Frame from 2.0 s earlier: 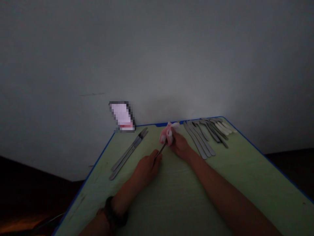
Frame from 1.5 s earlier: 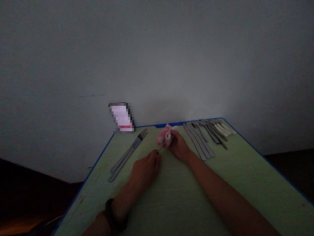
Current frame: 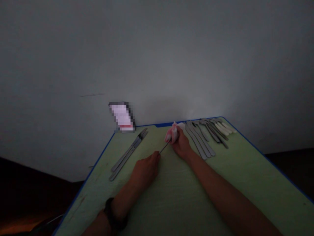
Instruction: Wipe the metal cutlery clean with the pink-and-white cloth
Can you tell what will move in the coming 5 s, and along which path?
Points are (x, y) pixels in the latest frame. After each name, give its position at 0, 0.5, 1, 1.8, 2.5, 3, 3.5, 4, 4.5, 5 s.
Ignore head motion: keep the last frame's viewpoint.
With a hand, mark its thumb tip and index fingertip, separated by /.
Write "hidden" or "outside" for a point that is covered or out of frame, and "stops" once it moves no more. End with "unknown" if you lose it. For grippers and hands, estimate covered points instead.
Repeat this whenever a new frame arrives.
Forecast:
pink-and-white cloth: (173, 132) (167, 135) (170, 134) (174, 132) (170, 135) (167, 136) stops
right hand: (177, 126)/(176, 132) (169, 132)/(168, 136) unknown

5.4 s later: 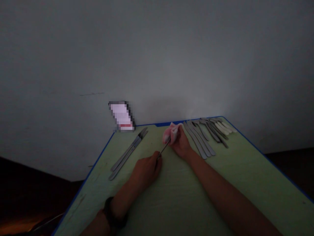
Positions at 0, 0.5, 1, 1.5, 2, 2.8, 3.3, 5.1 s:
pink-and-white cloth: (171, 132) (172, 132) (171, 132) (171, 133) (171, 133) (171, 133) (163, 137) (174, 132)
left hand: (161, 160)/(160, 159) (160, 159)/(159, 160) (160, 160)/(159, 161) (160, 160)/(159, 160) (160, 160)/(159, 160) (160, 160)/(159, 160) (159, 156)/(158, 155) (160, 154)/(159, 167)
right hand: (180, 124)/(174, 132) (176, 125)/(175, 131) (175, 127)/(174, 131) (175, 127)/(175, 131) (175, 126)/(174, 131) (175, 127)/(174, 133) (166, 135)/(165, 141) (182, 125)/(172, 131)

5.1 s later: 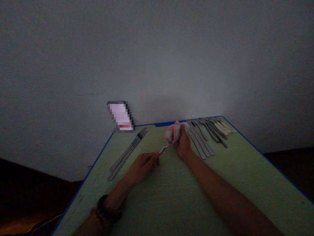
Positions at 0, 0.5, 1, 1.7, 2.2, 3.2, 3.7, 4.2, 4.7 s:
pink-and-white cloth: (173, 132) (166, 136) (174, 131) (161, 140) (161, 141) (162, 138) (160, 141) (169, 133) (165, 139)
metal table knife: (168, 144) (164, 143) (171, 143) (165, 134) (165, 134) (167, 134) (168, 128) (169, 139) (168, 139)
left hand: (159, 154)/(158, 166) (157, 152)/(156, 165) (161, 162)/(166, 164) (161, 154)/(160, 165) (163, 157)/(159, 167) (160, 154)/(160, 161) (158, 153)/(159, 162) (158, 157)/(156, 159) (161, 159)/(161, 159)
right hand: (182, 125)/(171, 130) (171, 129)/(168, 142) (181, 125)/(170, 134) (160, 138)/(163, 146) (160, 138)/(165, 147) (162, 137)/(164, 144) (158, 145)/(158, 147) (170, 131)/(166, 139) (164, 135)/(166, 142)

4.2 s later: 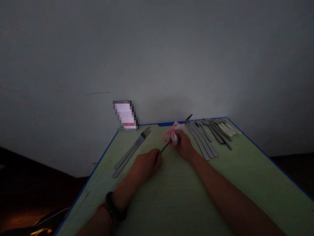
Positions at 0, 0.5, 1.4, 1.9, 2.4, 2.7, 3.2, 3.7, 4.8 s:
pink-and-white cloth: (173, 133) (169, 139) (162, 139) (183, 124) (180, 128) (167, 137) (167, 145) stops
metal table knife: (172, 139) (171, 139) (166, 137) (175, 140) (174, 142) (166, 144) (162, 132) (187, 143) (196, 137)
left hand: (161, 156)/(159, 158) (164, 158)/(164, 158) (164, 155)/(161, 168) (165, 159)/(158, 176) (164, 158)/(157, 174) (162, 153)/(156, 168) (158, 151)/(155, 165) (176, 158)/(174, 170) (197, 149)/(195, 138)
right hand: (173, 131)/(170, 139) (167, 134)/(169, 142) (168, 130)/(165, 144) (190, 116)/(182, 127) (187, 120)/(179, 130) (172, 129)/(169, 142) (174, 135)/(177, 130) (188, 136)/(186, 142) (204, 143)/(199, 138)

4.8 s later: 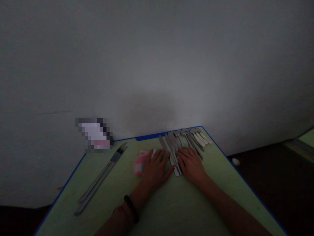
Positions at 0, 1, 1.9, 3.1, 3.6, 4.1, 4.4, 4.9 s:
pink-and-white cloth: (142, 162) (142, 162) (141, 163) (140, 164) (151, 153) (156, 132) (151, 125) (145, 127)
metal table knife: (171, 155) (159, 164) stops
metal table knife: (104, 172) (104, 172) hidden (119, 161) (121, 151) (122, 142) (119, 135) (137, 139)
left hand: (173, 166)/(172, 154) (138, 157)/(137, 149) unknown
right hand: (180, 159)/(176, 153) (161, 161)/(157, 155) (137, 172)/(136, 160) (142, 165)/(141, 155) (152, 151)/(153, 139) (159, 125)/(160, 128) (154, 123)/(158, 126) (143, 129)/(141, 126)

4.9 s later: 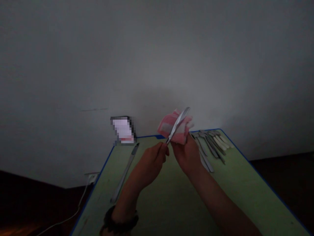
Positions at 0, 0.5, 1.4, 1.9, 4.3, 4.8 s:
pink-and-white cloth: (175, 127) (175, 129) (175, 133) (173, 136) (191, 130) (172, 137)
metal table knife: (170, 137) (181, 146) (183, 129) (182, 133) (177, 149) (179, 137)
left hand: (166, 145)/(168, 156) (176, 157)/(175, 169) (174, 152)/(171, 160) (170, 153)/(170, 163) (159, 163)/(155, 172) (168, 153)/(169, 153)

